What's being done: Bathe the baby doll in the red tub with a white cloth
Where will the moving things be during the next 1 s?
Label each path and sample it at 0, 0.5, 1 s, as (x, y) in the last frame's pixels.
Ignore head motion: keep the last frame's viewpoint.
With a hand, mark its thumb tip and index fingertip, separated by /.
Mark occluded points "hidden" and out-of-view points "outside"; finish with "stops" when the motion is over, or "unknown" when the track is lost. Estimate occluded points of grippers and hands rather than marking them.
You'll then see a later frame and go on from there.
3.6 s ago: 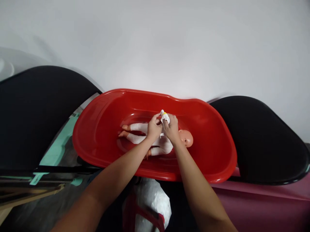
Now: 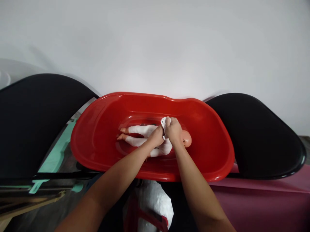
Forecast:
right hand: (168, 116)/(167, 123) (159, 120)/(161, 119) (167, 116)/(166, 122)

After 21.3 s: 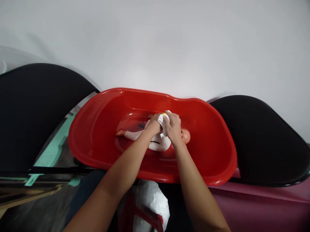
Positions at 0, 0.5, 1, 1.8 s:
white cloth with yellow patch: (164, 121) (169, 126) (168, 125) hidden
right hand: (164, 117)/(164, 112) (175, 116)/(172, 121) (172, 115)/(170, 117) unknown

